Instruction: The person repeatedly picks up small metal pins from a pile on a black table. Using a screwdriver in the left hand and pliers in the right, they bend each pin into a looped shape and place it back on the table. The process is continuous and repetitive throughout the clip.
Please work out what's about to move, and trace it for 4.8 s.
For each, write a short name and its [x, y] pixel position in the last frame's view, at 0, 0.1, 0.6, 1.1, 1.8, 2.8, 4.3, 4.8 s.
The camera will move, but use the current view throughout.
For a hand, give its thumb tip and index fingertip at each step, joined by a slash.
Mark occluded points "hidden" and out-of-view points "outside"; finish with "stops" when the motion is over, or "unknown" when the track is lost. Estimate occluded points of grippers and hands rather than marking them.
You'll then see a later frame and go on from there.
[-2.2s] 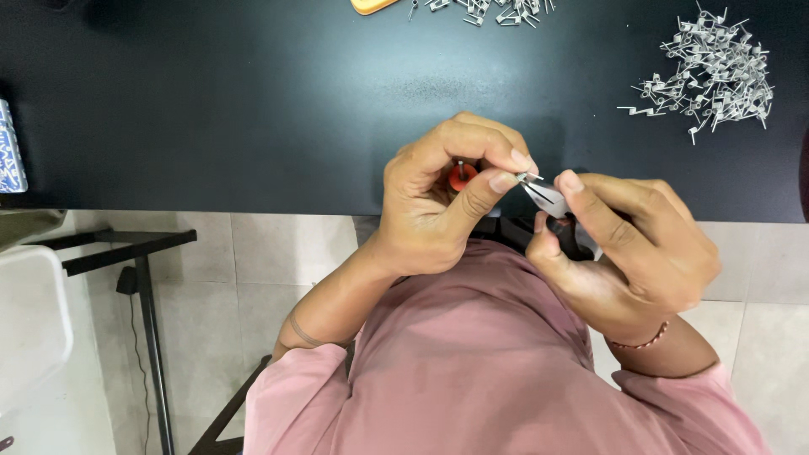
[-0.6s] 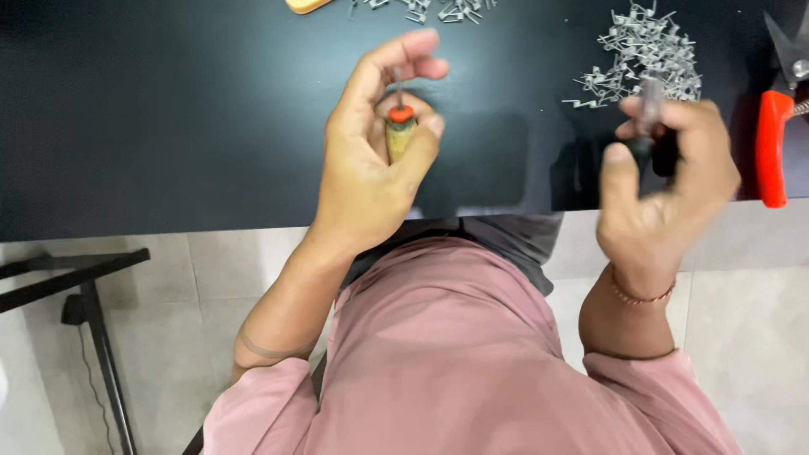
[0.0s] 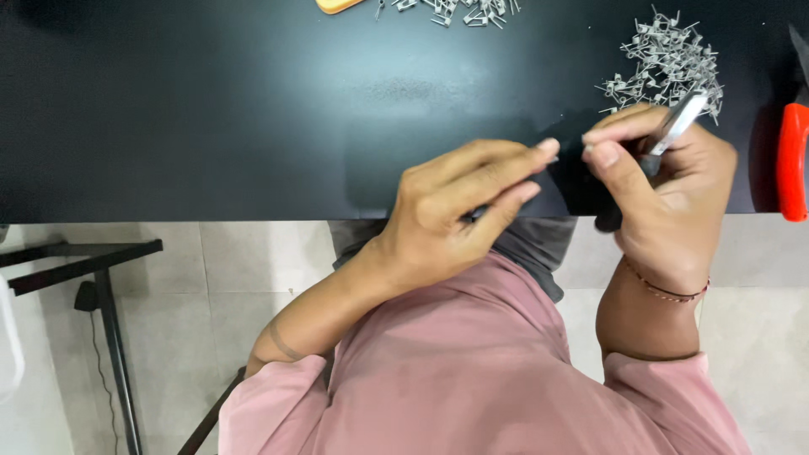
black-handled pliers: [654, 154] [638, 160] [618, 161] [560, 166] [550, 171] [557, 171] [554, 179] [585, 209]
wooden-handled screwdriver with red collar: [480, 210] [476, 206] [455, 184] [432, 159] [446, 169] [446, 164] [453, 172] [456, 186]
small coiled metal pin: [588, 148] [574, 161] [532, 141] [482, 117] [498, 123] [505, 130] [506, 146] [525, 177]
left hand: [524, 179]/[544, 141] [539, 184]/[554, 158] [510, 170]/[551, 159] [476, 138]/[483, 104] [489, 145]/[495, 114] [487, 152]/[511, 142] [500, 149]/[513, 136] [500, 178]/[513, 155]
right hand: [588, 131]/[592, 135] [584, 153]/[580, 157] [570, 157]/[557, 156] [541, 179]/[542, 132] [525, 174]/[538, 133] [534, 176]/[541, 145] [531, 186]/[538, 153] [556, 205]/[581, 171]

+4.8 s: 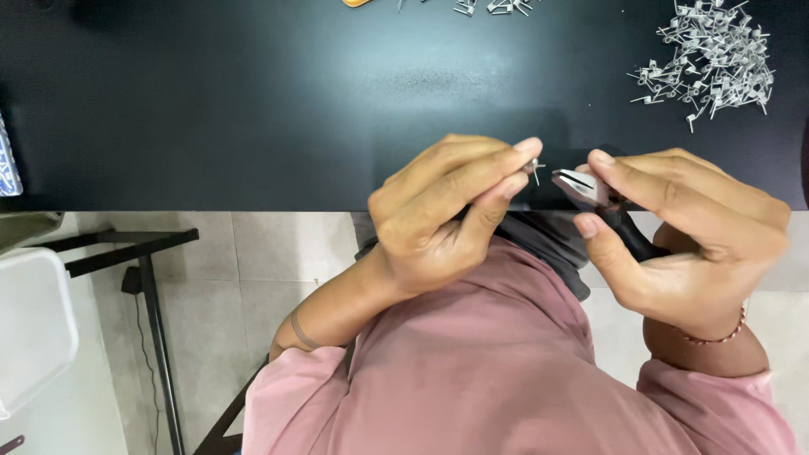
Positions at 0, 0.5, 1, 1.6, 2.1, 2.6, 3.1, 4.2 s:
black-handled pliers: [607, 202] [607, 203] [606, 199] [602, 189] [586, 178] [591, 131] [591, 158] [560, 203]
wooden-handled screwdriver with red collar: [469, 177] [472, 193] [475, 209] [463, 169] [459, 180] [456, 176] [449, 179] [437, 179]
small coiled metal pin: [535, 167] [541, 176] [538, 186] [522, 166] [532, 159] [532, 144] [538, 174] [522, 164]
left hand: [513, 169]/[526, 145] [529, 181]/[528, 169] [519, 191]/[512, 183] [509, 165]/[511, 159] [521, 159]/[527, 157] [522, 151]/[525, 146] [522, 165]/[536, 159] [503, 160]/[510, 153]
right hand: [576, 198]/[603, 162] [577, 195]/[601, 162] [573, 193]/[587, 150] [572, 185]/[589, 153] [560, 187]/[566, 149] [538, 146]/[559, 129] [553, 190]/[566, 157] [551, 183]/[566, 169]

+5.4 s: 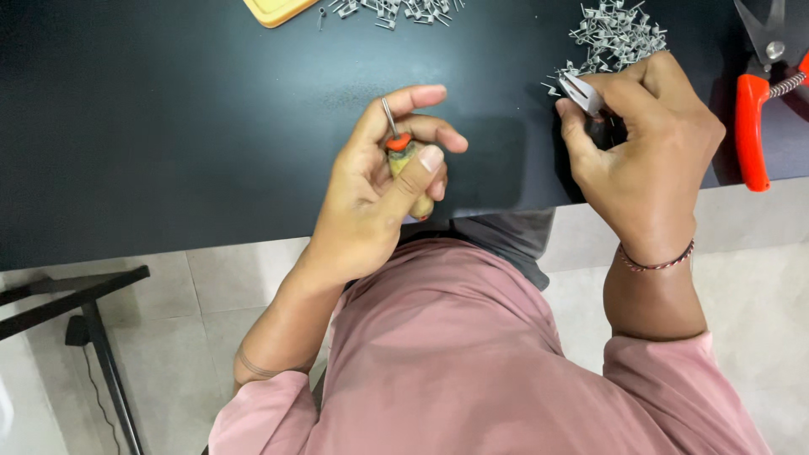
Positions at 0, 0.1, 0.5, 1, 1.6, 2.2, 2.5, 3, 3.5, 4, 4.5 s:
black-handled pliers: [597, 111] [590, 108] [594, 132] [546, 161] [508, 174] [509, 169] [506, 166] [516, 166] [514, 163] [516, 172] [517, 174]
wooden-handled screwdriver with red collar: [404, 162] [407, 161] [459, 166] [456, 184] [387, 191] [407, 155] [414, 144] [422, 152] [430, 159] [424, 201] [435, 187]
small coiled metal pin: [552, 90] [551, 89] [541, 110] [525, 155] [383, 166] [380, 144] [378, 146] [385, 162] [400, 164] [406, 182] [393, 192]
left hand: [437, 148]/[439, 97] [431, 157]/[441, 99] [466, 182]/[487, 120] [472, 181]/[478, 141] [429, 166]/[436, 133] [429, 130]/[421, 121] [416, 127]/[425, 106] [443, 143]/[448, 124] [448, 149]/[441, 124] [438, 169]/[466, 146] [442, 158]/[469, 145]
right hand: [570, 97]/[577, 95] [562, 96]/[572, 93] [549, 104]/[583, 148] [481, 158]/[494, 153] [480, 178]/[482, 140] [490, 174]/[484, 141] [490, 170]/[485, 137] [496, 168]/[493, 136] [494, 170]/[490, 138] [495, 176]/[491, 147] [495, 176]/[492, 150]

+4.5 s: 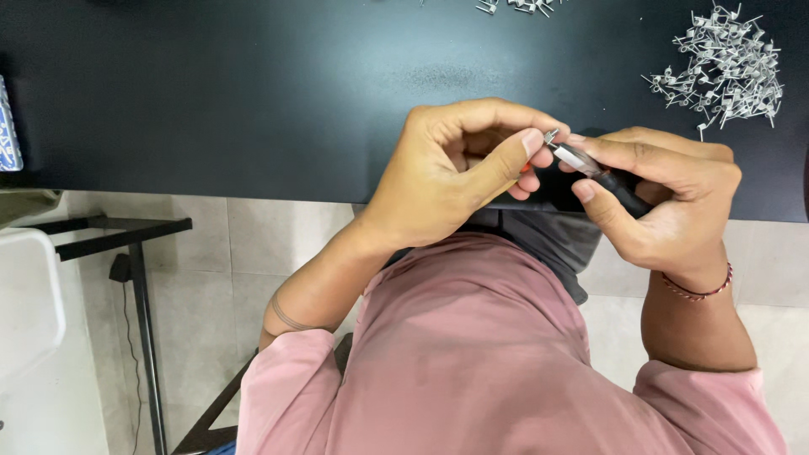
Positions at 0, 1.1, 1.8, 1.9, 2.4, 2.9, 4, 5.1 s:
black-handled pliers: [597, 173] [628, 203] [630, 202] [628, 202] [627, 193] [608, 190] [620, 167] [574, 205]
wooden-handled screwdriver with red collar: [521, 169] hidden [514, 190] [503, 200] [483, 175] [492, 168] [483, 167] [474, 158]
small coiled metal pin: [551, 136] [565, 168] [562, 180] [560, 182] [556, 160] [556, 166] [565, 173] [545, 158]
left hand: [537, 140]/[563, 133] [547, 170]/[550, 157] [554, 184]/[546, 175] [550, 185]/[543, 177] [545, 166]/[546, 157] [554, 162]/[558, 161] [555, 167]/[563, 165] [535, 152]/[539, 142]
right hand: [573, 172]/[575, 146] [599, 188]/[622, 162] [599, 186]/[618, 166] [599, 182]/[614, 162] [595, 192]/[613, 157] [580, 188]/[596, 159] [577, 191]/[592, 158] [571, 190]/[585, 176]

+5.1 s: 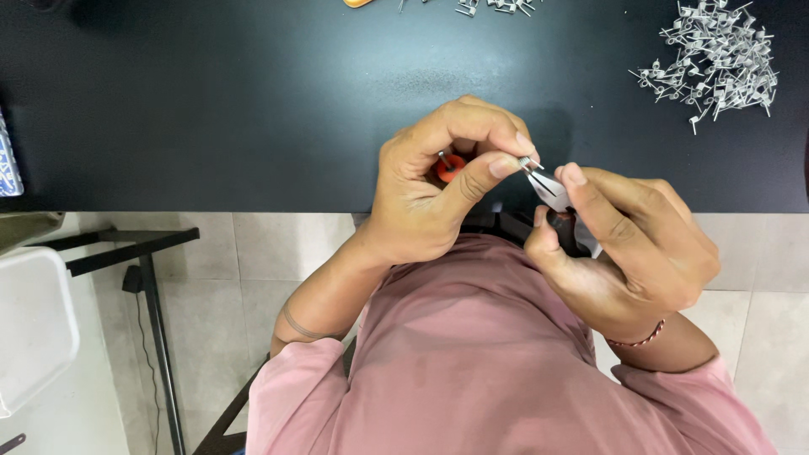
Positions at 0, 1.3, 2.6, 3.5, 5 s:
black-handled pliers: [561, 207] [738, 172] [578, 166] [579, 158] [590, 170]
wooden-handled screwdriver with red collar: [450, 168] [549, 194] [456, 168] [482, 120] [489, 190]
small coiled metal pin: [693, 121] [661, 161] [522, 122] [518, 99] [535, 136]
left hand: [511, 159]/[515, 149] [562, 190]/[595, 147] [508, 145]/[516, 111] [491, 110]/[502, 90] [506, 151]/[536, 135]
right hand: [559, 192]/[568, 179] [664, 146]/[689, 151] [550, 164]/[559, 125] [563, 158]/[560, 124] [567, 167]/[561, 139]

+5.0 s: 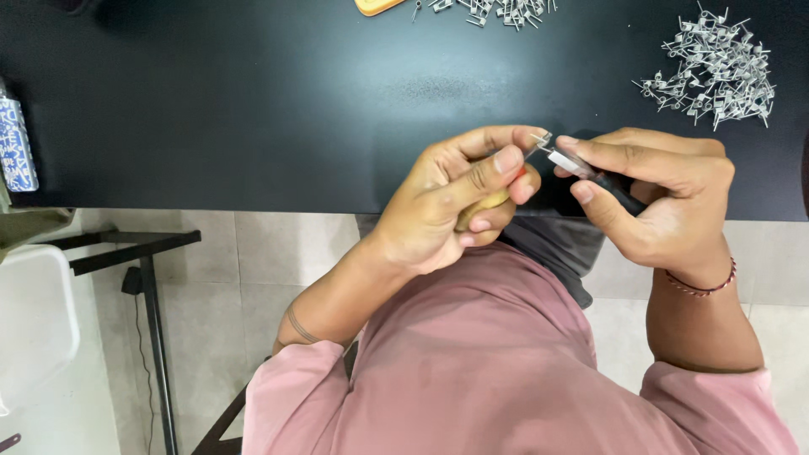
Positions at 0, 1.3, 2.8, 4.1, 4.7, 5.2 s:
black-handled pliers: [594, 176] [596, 199] [611, 207] [602, 197] [581, 195] [582, 143]
wooden-handled screwdriver with red collar: [497, 193] hidden [488, 204] [455, 183] [459, 192] [457, 179]
small coiled metal pin: [542, 142] [543, 150] [539, 194] [521, 173] [527, 176] [530, 154]
left hand: [514, 155]/[543, 141] [521, 151]/[530, 139] [532, 198]/[521, 189] [509, 171]/[508, 168] [515, 175]/[522, 173] [516, 156]/[524, 154]
right hand: [572, 173]/[566, 146] [575, 194]/[581, 158] [583, 189]/[595, 170] [573, 187]/[581, 162] [549, 192]/[554, 162] [542, 165]/[557, 135]

